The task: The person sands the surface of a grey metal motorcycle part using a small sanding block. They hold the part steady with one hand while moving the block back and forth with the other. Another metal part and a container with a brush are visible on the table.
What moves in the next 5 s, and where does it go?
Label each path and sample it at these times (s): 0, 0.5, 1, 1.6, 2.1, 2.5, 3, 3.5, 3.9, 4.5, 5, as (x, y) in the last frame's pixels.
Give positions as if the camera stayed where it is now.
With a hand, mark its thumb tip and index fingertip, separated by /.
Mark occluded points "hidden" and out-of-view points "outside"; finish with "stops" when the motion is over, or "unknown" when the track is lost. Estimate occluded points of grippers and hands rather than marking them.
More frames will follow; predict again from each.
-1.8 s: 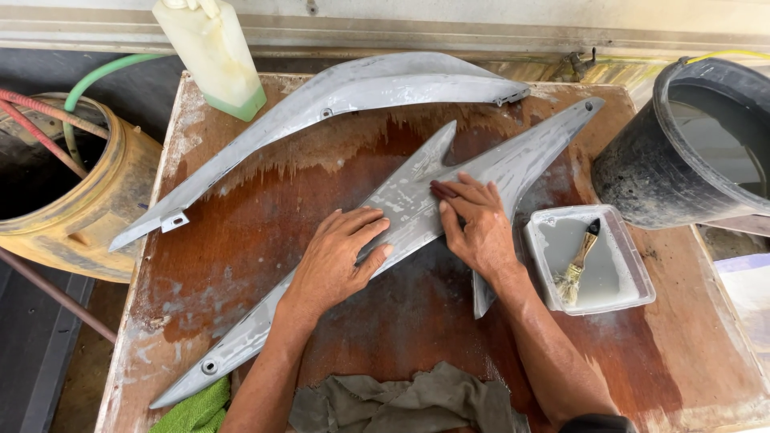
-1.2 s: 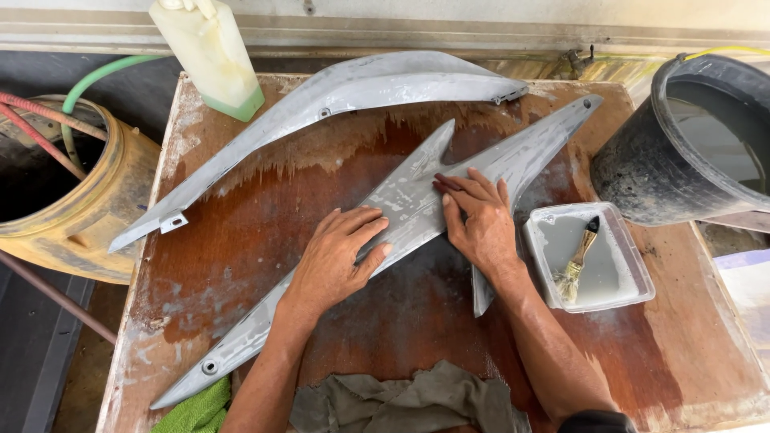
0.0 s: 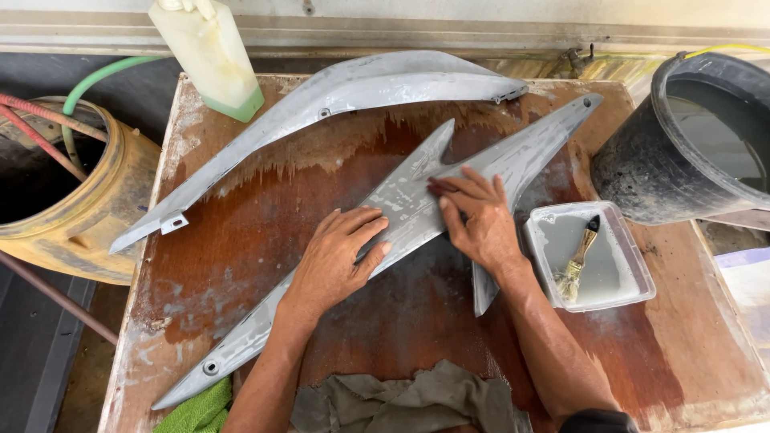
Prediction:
small dark red sanding block: (439, 186) (459, 176) (444, 181) (432, 189) (417, 202) (440, 180) (519, 185) (569, 229) (572, 225) (574, 214) (422, 190)
left hand: (384, 249)/(386, 224) (384, 249)/(386, 223) (385, 249)/(387, 223) (375, 236)/(376, 217) (373, 235)/(375, 216) (376, 235)/(380, 217) (476, 239)/(471, 208) (560, 261)/(558, 231) (570, 283)/(552, 250) (564, 253)/(563, 223) (399, 225)/(385, 190)
right hand: (440, 199)/(434, 196) (456, 190)/(450, 182) (448, 190)/(438, 188) (431, 204)/(427, 198) (417, 220)/(413, 213) (443, 191)/(437, 189) (510, 204)/(511, 188) (562, 249)/(557, 235) (570, 256)/(562, 234) (574, 238)/(567, 223) (421, 220)/(416, 198)

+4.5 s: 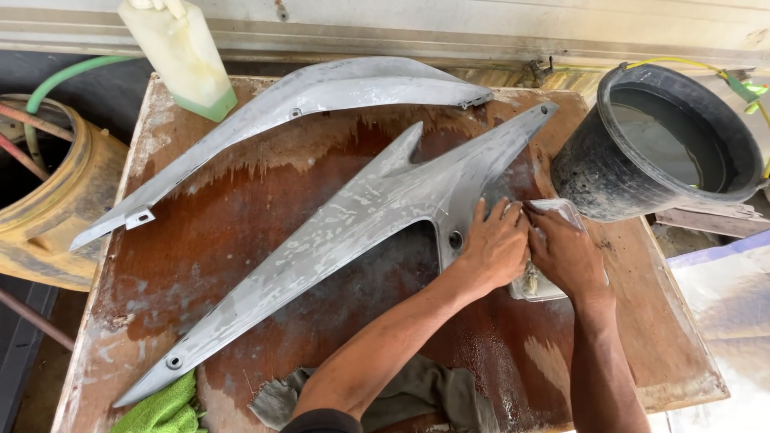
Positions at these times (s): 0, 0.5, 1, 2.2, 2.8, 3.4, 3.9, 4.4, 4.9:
small dark red sanding block: (531, 210) (382, 186) (374, 192) (362, 198) (359, 188) (341, 202) (365, 166) (352, 191) (349, 186)
left hand: (521, 248)/(520, 219) (363, 222)/(348, 187) (334, 227)/(336, 203) (303, 222)/(311, 217) stops
right hand: (531, 233)/(525, 219) (381, 215)/(377, 194) (368, 215)/(368, 198) (360, 217)/(357, 205) (362, 200)/(361, 203) (350, 211)/(355, 222) (372, 179)/(371, 181) (358, 202)/(361, 210) (354, 200)/(358, 207)

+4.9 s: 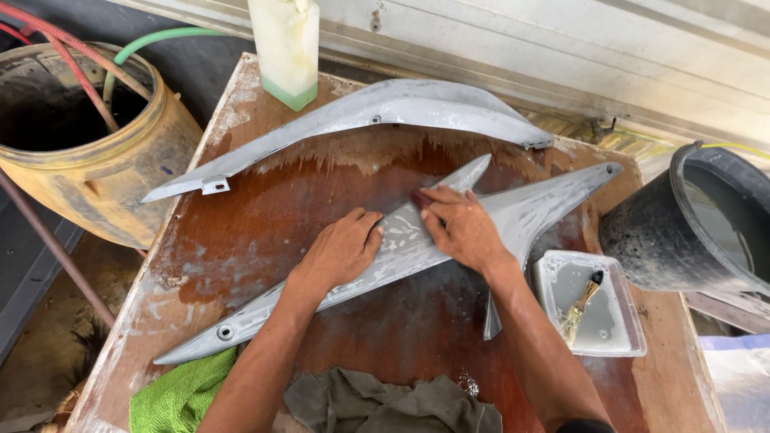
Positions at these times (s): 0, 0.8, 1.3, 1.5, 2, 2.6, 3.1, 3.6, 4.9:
small dark red sanding block: (422, 198) (407, 206) (391, 222) (419, 208) (425, 220) (469, 211) stops
left hand: (376, 227)/(376, 221) (375, 228)/(377, 222) (373, 226)/(375, 219) (373, 226)/(375, 220) (371, 225)/(372, 222) (372, 226)/(372, 223) (391, 234)/(381, 214) (418, 259)/(415, 224) (423, 256)/(421, 225)
right hand: (424, 214)/(425, 220) (411, 218)/(412, 229) (400, 238)/(394, 243) (423, 223)/(416, 225) (427, 237)/(422, 225) (470, 224)/(465, 221) (471, 224)/(463, 222) (461, 228)/(457, 230) (472, 224)/(468, 227)

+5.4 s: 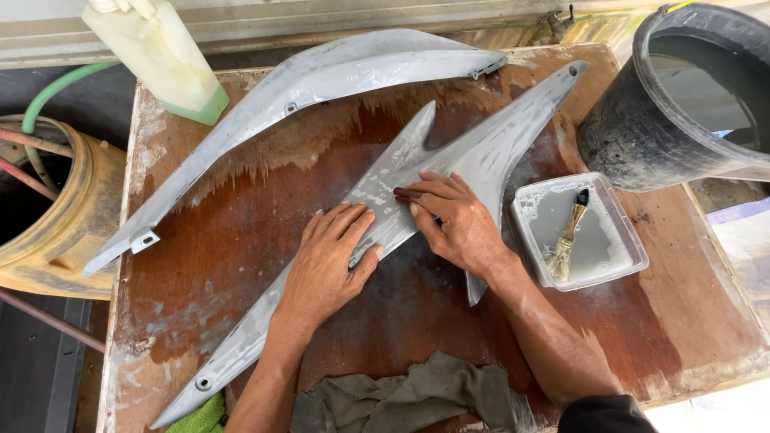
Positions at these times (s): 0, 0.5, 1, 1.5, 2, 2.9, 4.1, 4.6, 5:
small dark red sanding block: (405, 195) (413, 184) (392, 200) (426, 190) (424, 205) (394, 197) (396, 198) (391, 199) (388, 200)
right hand: (413, 205)/(407, 208) (418, 195)/(414, 198) (398, 217)/(392, 210) (424, 200)/(420, 196) (421, 221)/(426, 219) (396, 216)/(388, 199) (400, 218)/(390, 200) (394, 219)/(388, 203) (390, 220)/(385, 207)

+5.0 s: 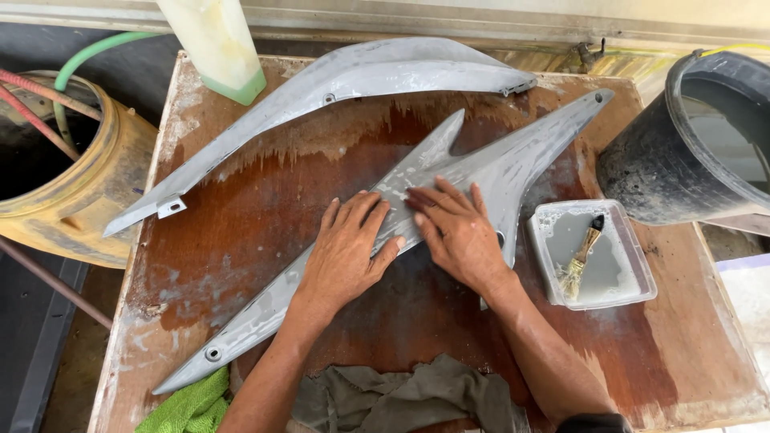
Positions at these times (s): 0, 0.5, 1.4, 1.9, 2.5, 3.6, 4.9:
small dark red sanding block: (416, 198) (422, 181) (383, 216) (379, 224) (384, 235) (447, 204) (414, 218)
left hand: (399, 240)/(384, 206) (398, 242)/(383, 206) (295, 186)/(355, 184) (297, 188)/(356, 187) (301, 188)/(358, 188) (362, 207)/(375, 208) (322, 261)/(312, 233)
right hand: (416, 218)/(412, 205) (423, 194)/(413, 184) (380, 232)/(376, 213) (380, 245)/(372, 219) (384, 258)/(375, 229) (443, 221)/(435, 196) (404, 249)/(406, 211)

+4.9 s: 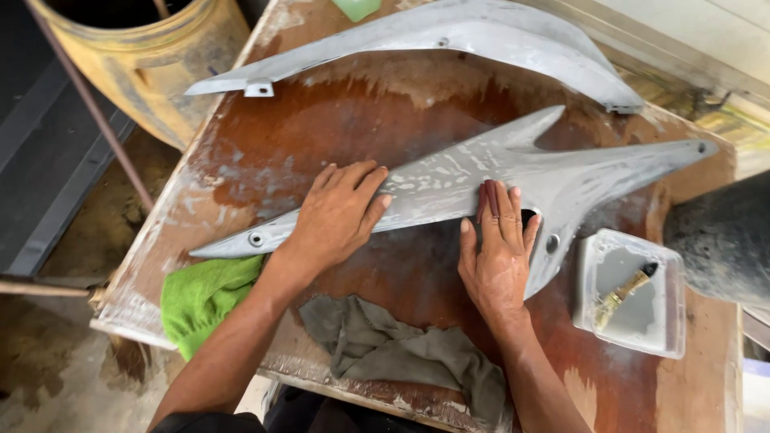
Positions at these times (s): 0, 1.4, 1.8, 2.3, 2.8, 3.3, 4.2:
small dark red sanding block: (487, 197) (372, 221) (352, 225) (353, 223) (345, 224) (398, 219) (419, 213)
left hand: (385, 201)/(383, 172) (307, 172)/(362, 169) (299, 169)/(360, 166) (298, 172)/(358, 166) (289, 172)/(354, 169) (335, 200)/(371, 187) (354, 209)/(375, 195)
right hand: (464, 222)/(482, 188) (367, 259)/(365, 216) (351, 267)/(342, 220) (349, 264)/(344, 217) (341, 270)/(336, 220) (382, 263)/(391, 214) (403, 245)/(413, 203)

